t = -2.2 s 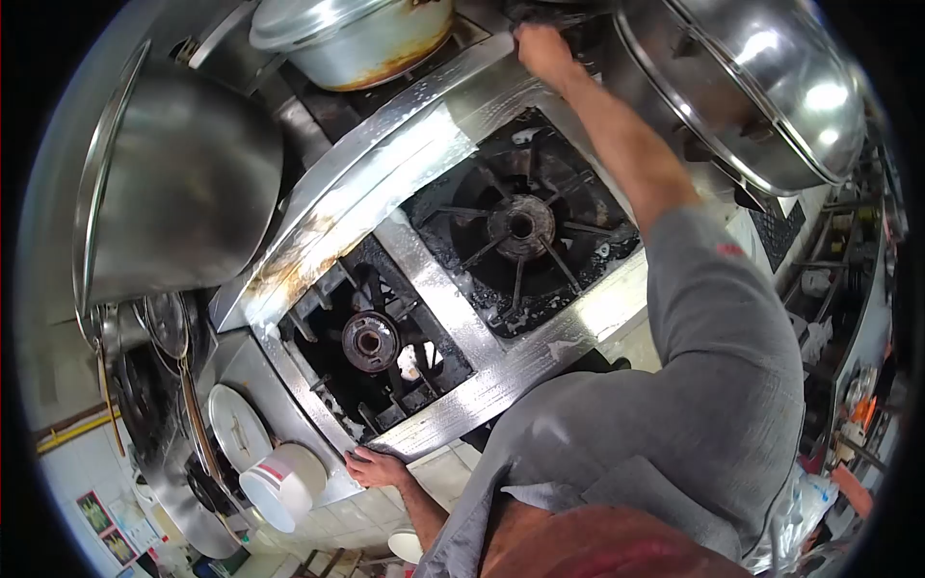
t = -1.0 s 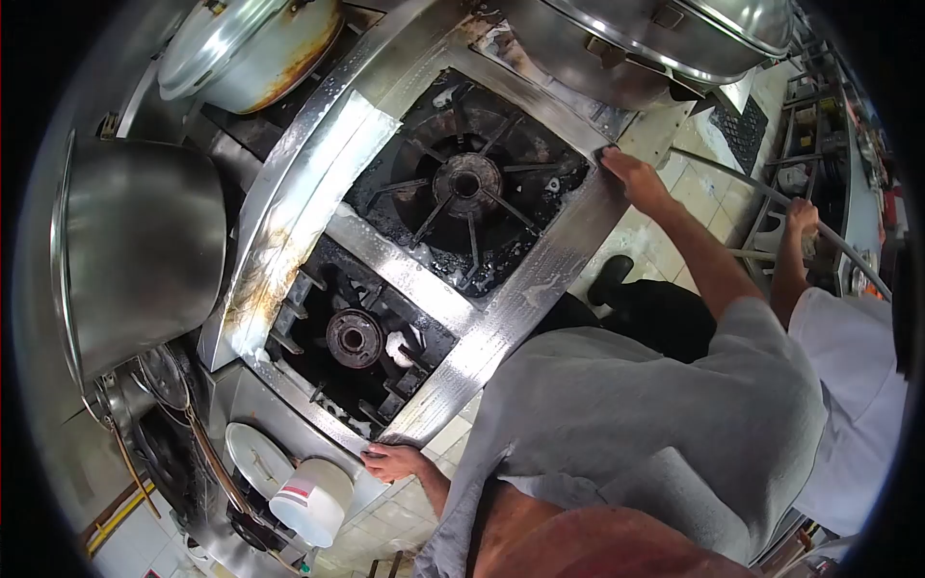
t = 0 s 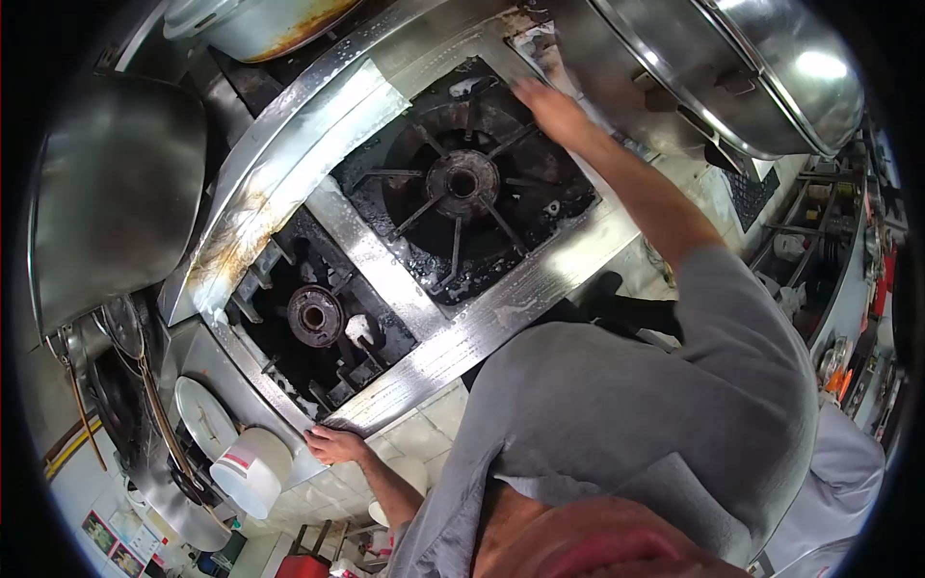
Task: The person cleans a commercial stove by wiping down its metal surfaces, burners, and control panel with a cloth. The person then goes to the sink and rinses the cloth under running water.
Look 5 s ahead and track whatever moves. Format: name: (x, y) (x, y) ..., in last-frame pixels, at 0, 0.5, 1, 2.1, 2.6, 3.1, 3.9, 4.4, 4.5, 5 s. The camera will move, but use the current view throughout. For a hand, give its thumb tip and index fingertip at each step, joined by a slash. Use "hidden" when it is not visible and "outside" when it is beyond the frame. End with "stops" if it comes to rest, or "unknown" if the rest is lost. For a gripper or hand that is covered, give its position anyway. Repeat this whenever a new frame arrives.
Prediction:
dark scouring pad: (517, 84) (523, 81) (631, 206) hidden hidden (678, 180) (650, 188) (676, 200) (652, 220) (686, 210)
left hand: (314, 429)/(304, 434) (314, 427)/(304, 432) (316, 429)/(306, 434) (336, 406)/(324, 415) (334, 408)/(322, 416) (339, 404)/(325, 412) (341, 404)/(328, 412) unknown
right hand: (535, 105)/(518, 89) (532, 101)/(521, 85) (637, 230)/(628, 209) (705, 179)/(700, 150) (708, 168)/(712, 137) (670, 209)/(675, 178) (658, 210)/(660, 186) (663, 194)/(689, 195) (640, 212)/(670, 208) (686, 218)/(691, 198)

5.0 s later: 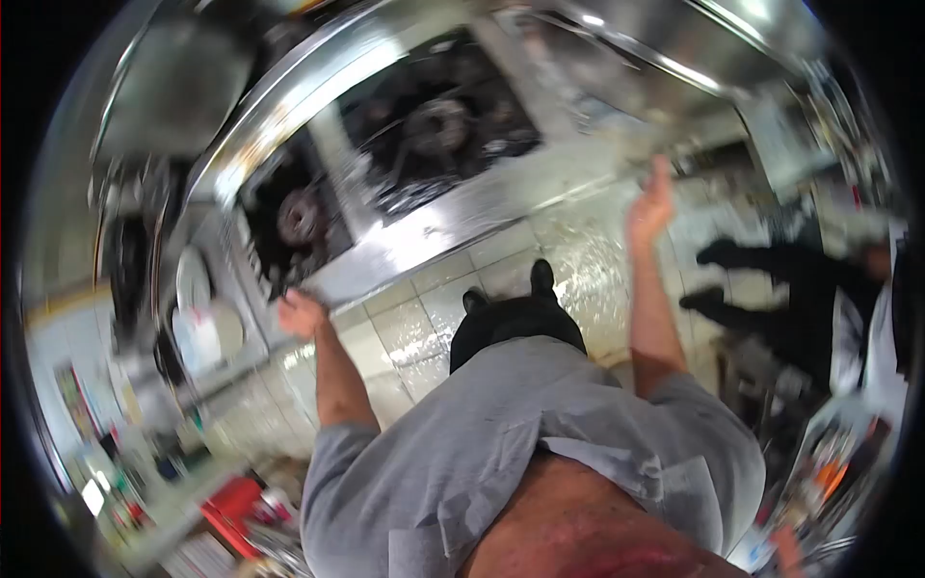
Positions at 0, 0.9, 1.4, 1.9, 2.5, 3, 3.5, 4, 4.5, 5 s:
left hand: (291, 291)/(281, 294) (324, 426)/(322, 423) (295, 439)/(298, 438) (281, 457)/(285, 459) (310, 555)/(316, 564) (268, 488)/(273, 493) (241, 475)/(245, 476) (160, 425)/(160, 424) (148, 392)/(147, 392) (142, 402)/(141, 403)
right hand: (649, 183)/(655, 161) (253, 289)/(248, 283) (170, 355)/(159, 354) (199, 433)/(195, 432) (209, 445)/(207, 446) (199, 461)/(197, 461) (182, 447)/(183, 444) (162, 427)/(165, 424) (161, 416)/(165, 416) (149, 441)/(150, 436)

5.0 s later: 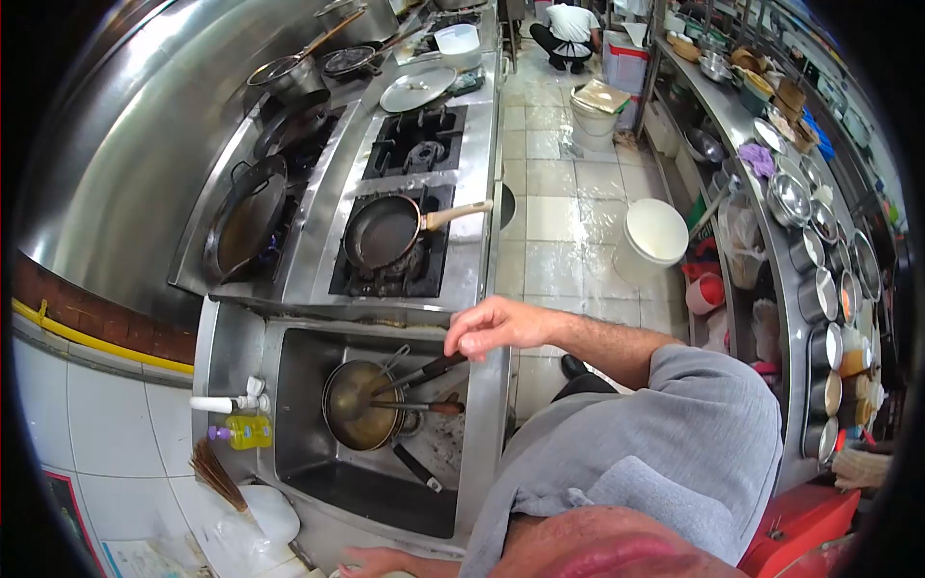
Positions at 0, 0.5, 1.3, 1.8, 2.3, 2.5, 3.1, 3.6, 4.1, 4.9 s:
round metal pot lid: (418, 88) (418, 88) (421, 87) (416, 84) (423, 106) (423, 103) stops
beige cloth: hidden hidden (461, 48) (438, 57) (419, 39) (416, 36) (447, 59) (486, 358) (350, 470) (281, 406)
small wooden stick: hidden hidden hidden hidden (429, 53) (426, 55) (450, 18) hidden hidden hidden
left hand: (344, 549)/(341, 567) (451, 178)/(429, 181) (424, 80)/(414, 86) (411, 79)/(413, 80) (420, 99)/(416, 105) (423, 97)/(419, 101) (439, 117)/(423, 132) (503, 386)/(480, 436) (340, 475)/(338, 476) (277, 394)/(271, 395)
right hand: (461, 345)/(451, 356) (592, 137)/(585, 147) (498, 63)/(493, 64) (446, 68)/(441, 69) (414, 39)/(412, 40) (412, 33)/(410, 34) (435, 60)/(423, 66) (388, 407)/(387, 411) (252, 383)/(258, 377) (262, 393)/(251, 377)

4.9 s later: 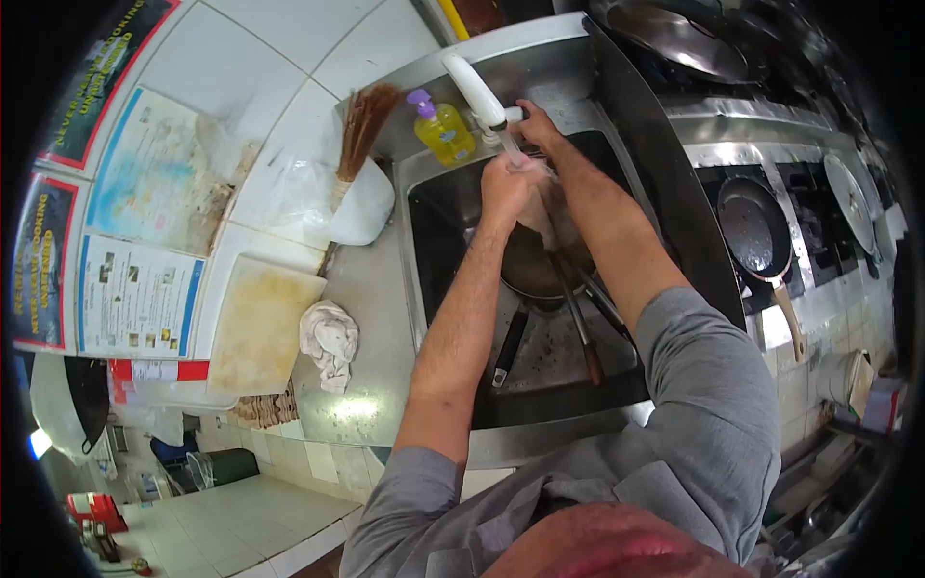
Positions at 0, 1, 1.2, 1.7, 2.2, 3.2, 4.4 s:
beige cloth: (532, 188) (532, 210) (539, 209) (540, 225) (542, 206) (540, 224) (637, 388)
white faucet handle: (513, 114) (513, 117) (513, 117) (513, 117) (513, 117) (504, 118) (724, 260)
left hand: (541, 171)/(532, 161) (531, 175)/(513, 179) (529, 174)/(532, 168) (544, 198)/(543, 197) (523, 186)/(522, 185) (542, 199)/(542, 195) (626, 421)/(631, 362)
right hand: (505, 130)/(513, 107) (538, 183)/(524, 188) (546, 181)/(532, 182) (523, 230)/(530, 222) (543, 197)/(546, 200) (502, 104)/(513, 113) (596, 375)/(621, 366)

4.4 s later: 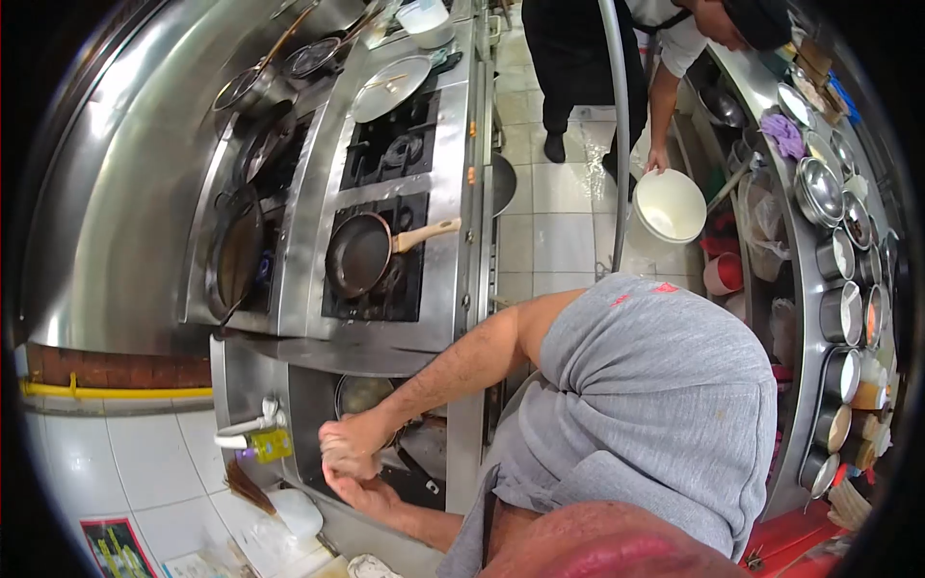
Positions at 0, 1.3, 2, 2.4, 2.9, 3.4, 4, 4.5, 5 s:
beige cloth: (351, 455) outside (454, 5) outside outside outside (403, 4) (460, 3) (400, 14)
left hand: (339, 480)/(325, 460) (459, 1)/outside (440, 11)/(430, 11) (435, 14)/(430, 14) (427, 13)/(418, 12) (418, 11)/(413, 11) stops
right hand: (353, 467)/(327, 464) outside (444, 14)/(439, 8) (464, 3)/outside outside outside (403, 5)/(396, 7) (458, 4)/(455, 3) (389, 9)/(389, 13)

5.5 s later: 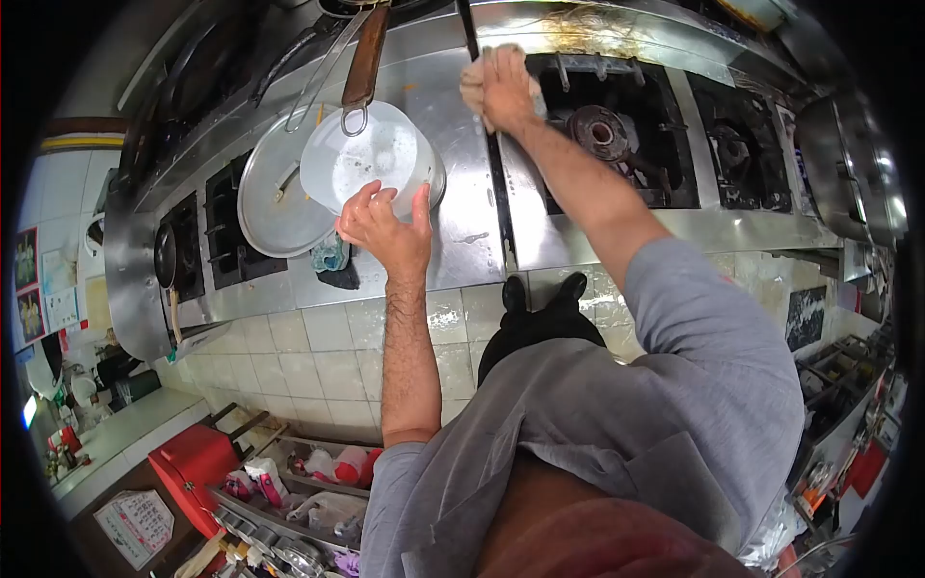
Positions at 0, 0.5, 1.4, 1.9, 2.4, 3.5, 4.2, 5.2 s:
beige cloth: (494, 88) (679, 238) (501, 142) (768, 228) (711, 22) (772, 85) (759, 89) (762, 248)
left hand: (425, 193)/(394, 191) (426, 190)/(394, 190) (426, 187)/(390, 186) (507, 242)/(463, 238) (588, 208)/(549, 211) (581, 208)/(551, 211) (580, 209)/(549, 214) (591, 269)/(556, 265)
right hand: (489, 88)/(491, 51) (682, 244)/(685, 219) (480, 168)/(489, 125) (770, 209)/(770, 195) (716, 39)/(711, 22) (776, 72)/(777, 77) (754, 87)/(751, 89) (767, 225)/(770, 203)

